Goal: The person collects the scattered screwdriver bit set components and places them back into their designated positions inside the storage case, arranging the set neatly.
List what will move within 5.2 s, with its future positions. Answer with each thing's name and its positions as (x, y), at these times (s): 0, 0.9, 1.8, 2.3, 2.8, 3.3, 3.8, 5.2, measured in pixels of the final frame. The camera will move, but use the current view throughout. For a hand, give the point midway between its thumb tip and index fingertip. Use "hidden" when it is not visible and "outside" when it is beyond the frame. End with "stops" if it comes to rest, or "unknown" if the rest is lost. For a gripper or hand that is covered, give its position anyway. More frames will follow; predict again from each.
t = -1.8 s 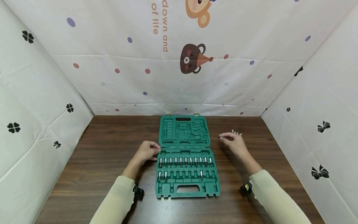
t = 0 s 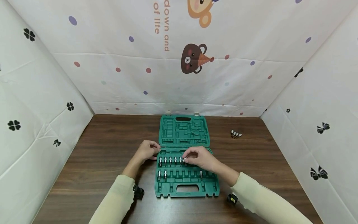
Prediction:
silver screwdriver bit socket: (185, 160) (173, 171) (171, 174) stops
right hand: (184, 161) (173, 173) (170, 175) (169, 173) (169, 173) (170, 172) (176, 168) (222, 144)

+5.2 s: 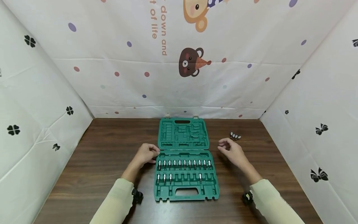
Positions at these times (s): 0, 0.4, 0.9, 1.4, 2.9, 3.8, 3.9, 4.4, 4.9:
silver screwdriver bit socket: (239, 138) (239, 137) (239, 137) (239, 137) (239, 137) (240, 140) (240, 141) (235, 143) (223, 144)
right hand: (221, 146) (230, 142) (241, 138) (244, 134) (243, 138) (243, 142) (242, 142) (237, 141) (225, 142)

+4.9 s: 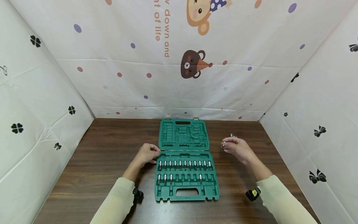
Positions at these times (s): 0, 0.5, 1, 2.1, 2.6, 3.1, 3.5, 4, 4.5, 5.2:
silver screwdriver bit socket: (223, 145) (211, 149) (198, 156) (179, 172) (177, 176) stops
right hand: (225, 143) (212, 148) (198, 155) (179, 175) (177, 179) (175, 176) (175, 177) (175, 176) (175, 176) (186, 161)

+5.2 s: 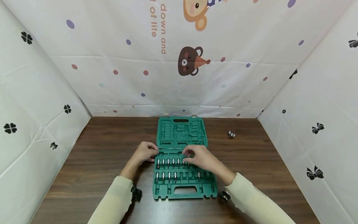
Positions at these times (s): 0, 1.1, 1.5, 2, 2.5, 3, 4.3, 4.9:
right hand: (184, 159) (216, 141) (229, 136) (238, 133) (239, 132) (237, 133) (239, 137) (239, 137)

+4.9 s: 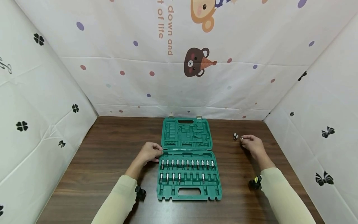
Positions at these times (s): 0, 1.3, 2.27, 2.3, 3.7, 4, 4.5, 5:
silver screwdriver bit socket: (242, 139) (218, 149) (195, 164) (194, 165) (186, 176) stops
right hand: (244, 139) (219, 148) (196, 163) (195, 164) (184, 176) stops

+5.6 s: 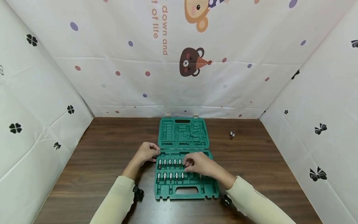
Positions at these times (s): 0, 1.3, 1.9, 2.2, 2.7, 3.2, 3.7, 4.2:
right hand: (185, 170) (221, 140) (236, 132) (238, 131) (236, 133) (236, 134) (237, 136) (238, 137)

